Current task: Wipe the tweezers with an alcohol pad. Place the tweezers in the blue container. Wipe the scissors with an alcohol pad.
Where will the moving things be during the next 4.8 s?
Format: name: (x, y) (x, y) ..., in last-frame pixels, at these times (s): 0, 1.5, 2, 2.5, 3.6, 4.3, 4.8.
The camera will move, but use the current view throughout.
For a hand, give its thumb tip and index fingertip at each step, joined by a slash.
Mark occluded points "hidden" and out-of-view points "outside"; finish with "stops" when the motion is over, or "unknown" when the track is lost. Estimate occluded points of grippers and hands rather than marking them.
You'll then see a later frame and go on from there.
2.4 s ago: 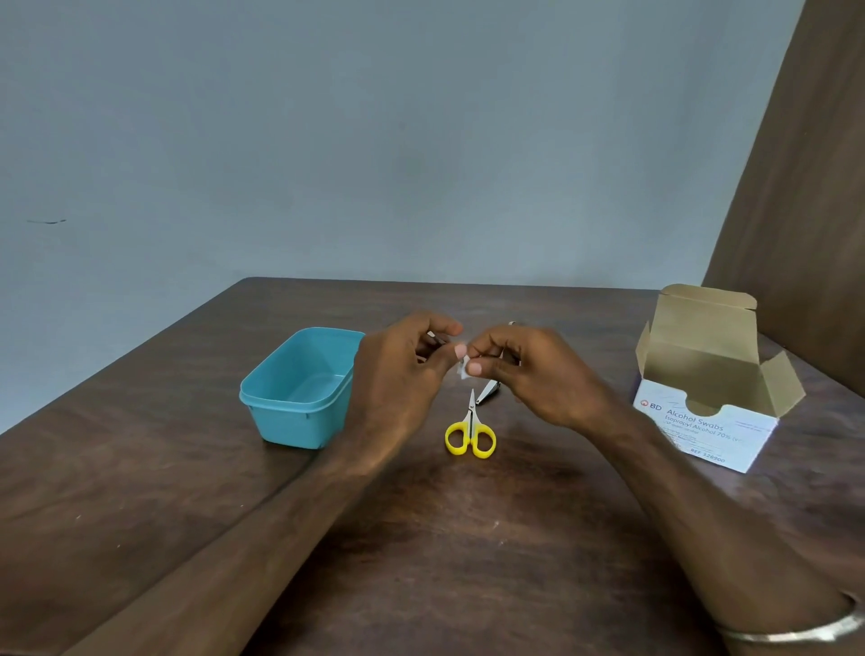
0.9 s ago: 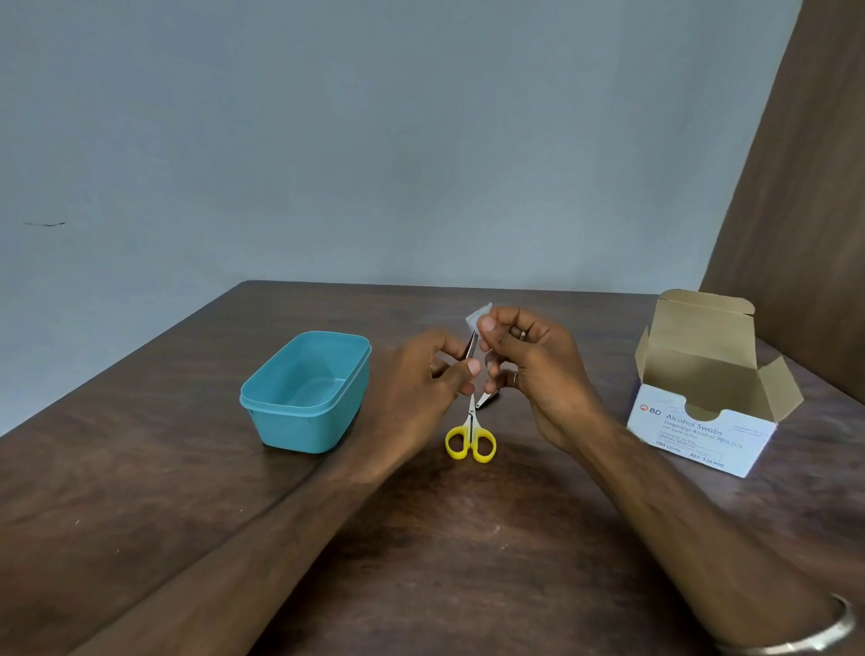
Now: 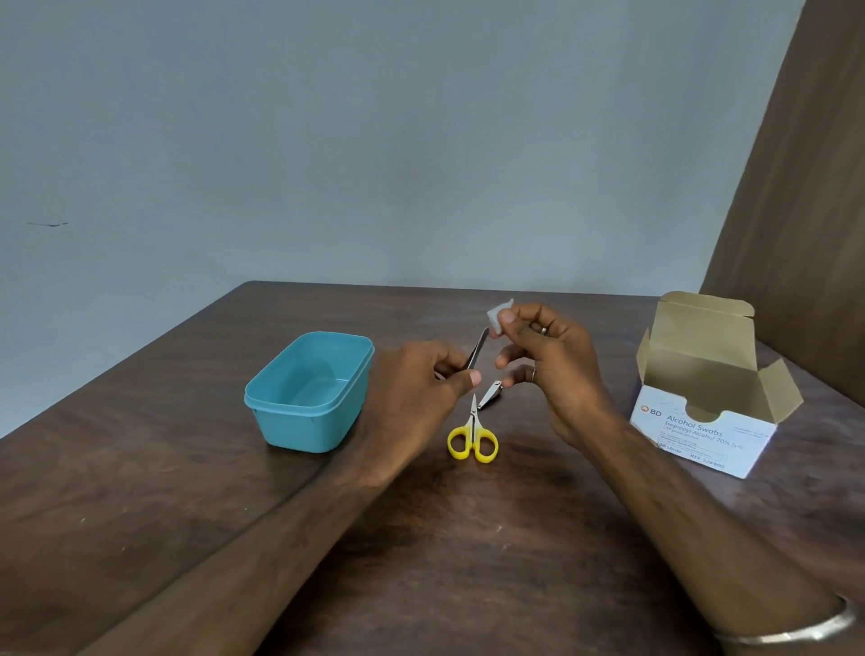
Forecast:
white alcohol pad: (499, 315) (490, 343) (502, 334) (496, 337) (476, 354) (511, 312) (483, 344)
yellow-handled scissors: (473, 430) (473, 430) (473, 430) (473, 430) (458, 331) (463, 343) (463, 351)
left hand: (481, 369)/(476, 366) (333, 372)/(332, 374) (419, 328)/(403, 332) (456, 420)/(451, 418) (424, 313)/(422, 305) (431, 313)/(442, 316) (435, 317)/(445, 322)
right hand: (504, 316)/(496, 319) (499, 328)/(501, 340) (499, 337)/(511, 322) (494, 338)/(497, 337) (475, 355)/(473, 353) (512, 313)/(510, 309) (492, 328)/(488, 351)

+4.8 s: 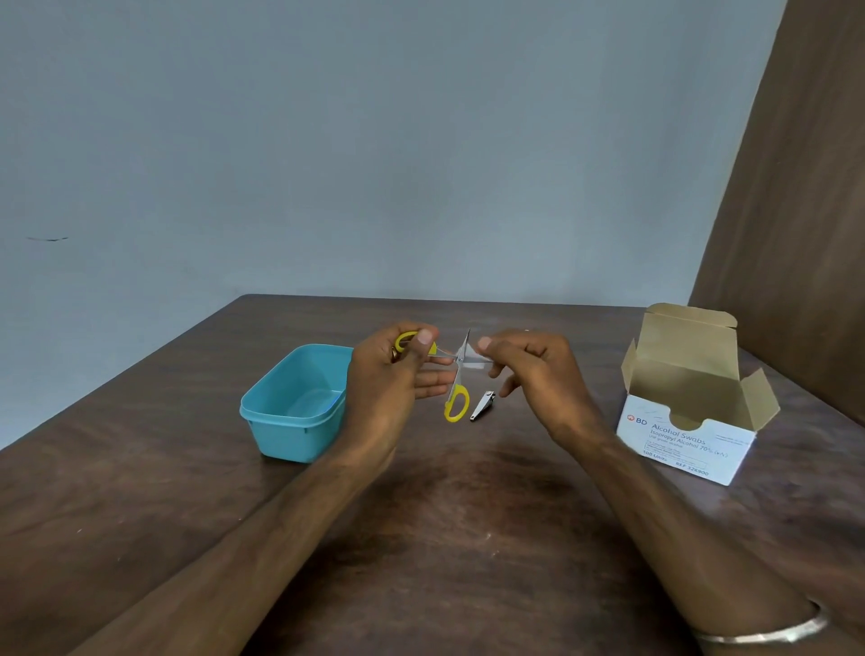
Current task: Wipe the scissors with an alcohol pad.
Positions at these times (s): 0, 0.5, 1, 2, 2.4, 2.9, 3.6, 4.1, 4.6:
white alcohol pad: (473, 356) (462, 365) (463, 367) (478, 338) (459, 353) (458, 353) (473, 336) (474, 338) (449, 381)
yellow-handled scissors: (453, 363) (448, 366) (448, 367) (446, 358) (450, 362) (453, 366) (454, 356) (448, 377) (441, 385)
left hand: (427, 330)/(436, 335) (428, 331)/(437, 336) (425, 332)/(434, 335) (419, 325)/(426, 328) (424, 329)/(433, 333) (427, 331)/(434, 335) (428, 325)/(432, 333) (432, 336)/(436, 353) (446, 345)/(441, 363)
right hand: (482, 340)/(479, 362) (463, 369)/(462, 363) (462, 370)/(461, 365) (485, 341)/(482, 333) (460, 361)/(462, 351) (460, 363)/(460, 356) (474, 338)/(468, 334) (479, 339)/(477, 336) (449, 382)/(449, 375)

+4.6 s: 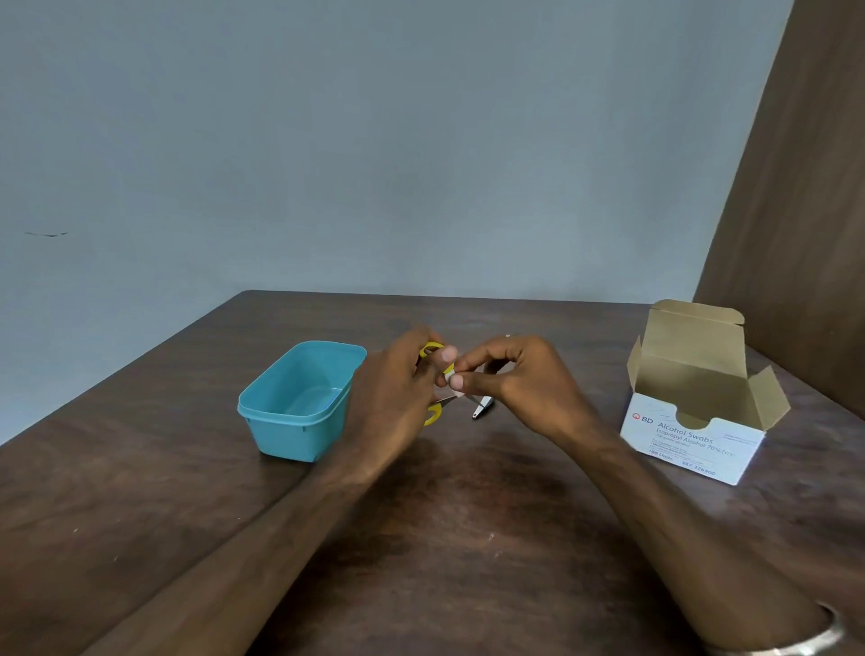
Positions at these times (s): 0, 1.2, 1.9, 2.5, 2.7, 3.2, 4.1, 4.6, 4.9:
white alcohol pad: (451, 379) (454, 393) (466, 371) (492, 330) (460, 366) (450, 372) (445, 388) (442, 389) (464, 364)
yellow-handled scissors: (443, 383) (448, 372) (454, 356) (449, 383) (449, 387) (453, 393) (442, 376) (440, 377) (452, 391)
left hand: (448, 342)/(443, 360) (462, 350)/(458, 352) (410, 320)/(413, 315) (431, 331)/(439, 328) (434, 334)/(439, 331) (443, 341)/(444, 333) (436, 332)/(438, 327) stops
right hand: (451, 379)/(452, 373) (455, 395)/(452, 394) (466, 365)/(463, 362) (498, 327)/(497, 321) (463, 365)/(463, 356) (453, 368)/(454, 366) (442, 385)/(446, 382) (439, 380)/(439, 382) (466, 362)/(464, 358)

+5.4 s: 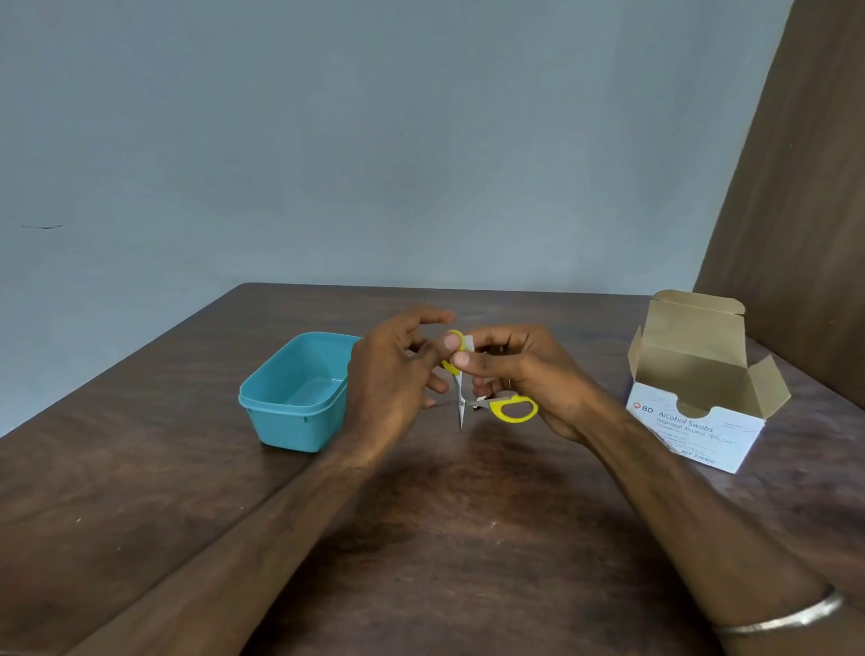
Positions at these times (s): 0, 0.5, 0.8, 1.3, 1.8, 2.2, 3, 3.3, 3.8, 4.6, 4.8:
white alcohol pad: (468, 344) (496, 321) (462, 335) (471, 336) (482, 337) (517, 305) (502, 312) (469, 346) (467, 371) (478, 332) (489, 312)
yellow-handled scissors: (465, 394) (494, 367) (493, 369) (445, 308) (428, 310) (456, 326) (467, 346) (461, 337) (458, 334) (428, 303) (427, 302)
left hand: (455, 332)/(452, 315) (455, 379)/(494, 341) (480, 381)/(495, 366) (459, 328)/(461, 323) (433, 289)/(437, 315) (445, 307)/(435, 314) (458, 347)/(466, 358) (450, 338)/(455, 346) (446, 337)/(454, 341) (419, 309)/(425, 310) (427, 313)/(429, 312)
right hand: (455, 361)/(449, 352) (482, 321)/(479, 333) (465, 337)/(452, 350) (459, 363)/(451, 352) (474, 333)/(473, 348) (524, 288)/(505, 323) (498, 311)/(488, 315) (462, 353)/(462, 351) (458, 362)/(459, 374) (481, 321)/(467, 348) (492, 319)/(478, 327)

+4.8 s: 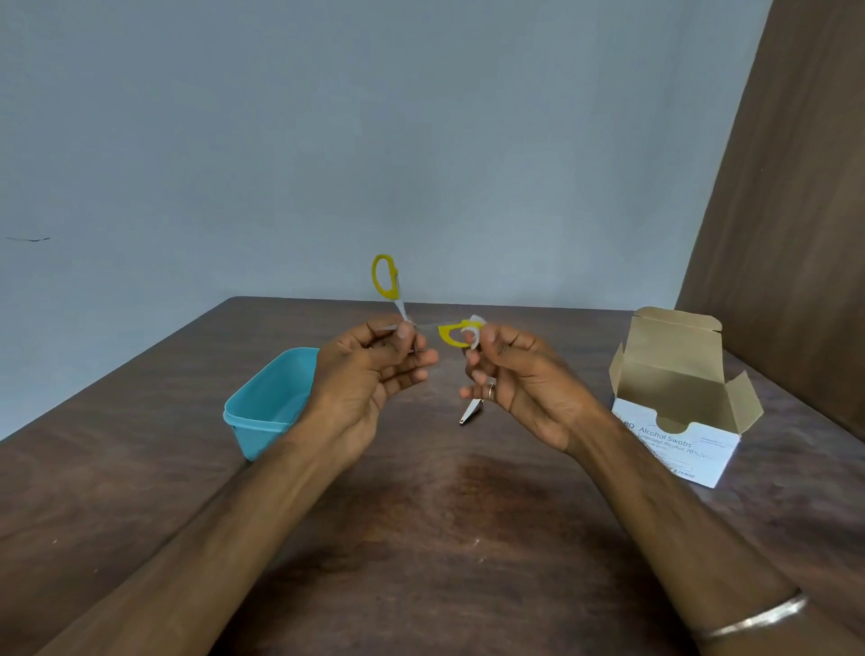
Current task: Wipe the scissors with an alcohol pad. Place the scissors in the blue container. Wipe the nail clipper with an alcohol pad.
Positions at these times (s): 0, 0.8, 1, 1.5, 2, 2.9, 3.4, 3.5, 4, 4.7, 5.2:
white alcohol pad: (473, 330) (479, 322) (465, 324) (467, 335) (483, 326) (457, 392) (469, 348) (472, 345) (483, 333) (449, 387) (445, 383)
yellow-handled scissors: (412, 319) (455, 352) (446, 351) (448, 357) (431, 342) (326, 382) (320, 399) stops
silver nail clipper: (472, 411) (472, 411) (472, 411) (472, 411) (472, 411) (475, 420) (459, 376) (457, 371) (456, 346) (443, 386) (443, 386)
left hand: (412, 330)/(415, 329) (458, 365)/(464, 371) (450, 366)/(460, 374) (449, 373)/(456, 382) (429, 359)/(426, 368) (308, 395)/(311, 404) (317, 363)/(316, 369) (354, 333)/(355, 336) (453, 337)/(452, 319) (438, 360)/(441, 354) (435, 358)/(440, 343)
right hand: (476, 336)/(462, 345) (488, 311)/(464, 332) (464, 335)/(450, 338) (461, 346)/(458, 344) (480, 334)/(474, 334) (453, 392)/(459, 395) (468, 353)/(462, 356) (468, 350)/(464, 352) (476, 339)/(471, 340) (444, 390)/(452, 384) (438, 384)/(441, 385)

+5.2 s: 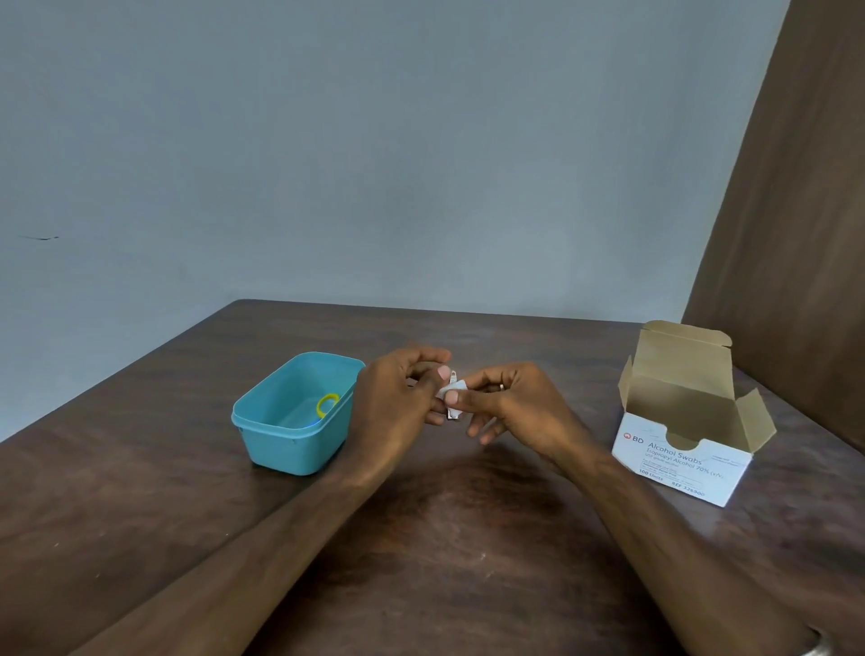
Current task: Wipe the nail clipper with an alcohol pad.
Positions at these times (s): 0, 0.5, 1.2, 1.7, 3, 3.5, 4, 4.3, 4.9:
white alcohol pad: (453, 392) (468, 375) (481, 360) (473, 369) (474, 360) (469, 365) (462, 374) (464, 373) (474, 378)
silver nail clipper: (453, 396) (458, 390) (459, 376) (452, 367) (450, 362) (444, 361) (446, 372) stops
left hand: (443, 367)/(449, 352) (473, 402)/(463, 348) (467, 382)/(461, 366) (453, 368)/(457, 356) (445, 358)/(454, 355) (447, 353)/(437, 349) (450, 367)/(445, 345) (445, 372)/(444, 343) (444, 374)/(447, 342)
right hand: (445, 393)/(448, 394) (463, 371)/(460, 377) (473, 355)/(461, 368) (466, 363)/(454, 373) (467, 359)/(456, 367) (464, 367)/(462, 364) (453, 381)/(458, 376) (451, 373)/(454, 381) (465, 373)/(463, 392)

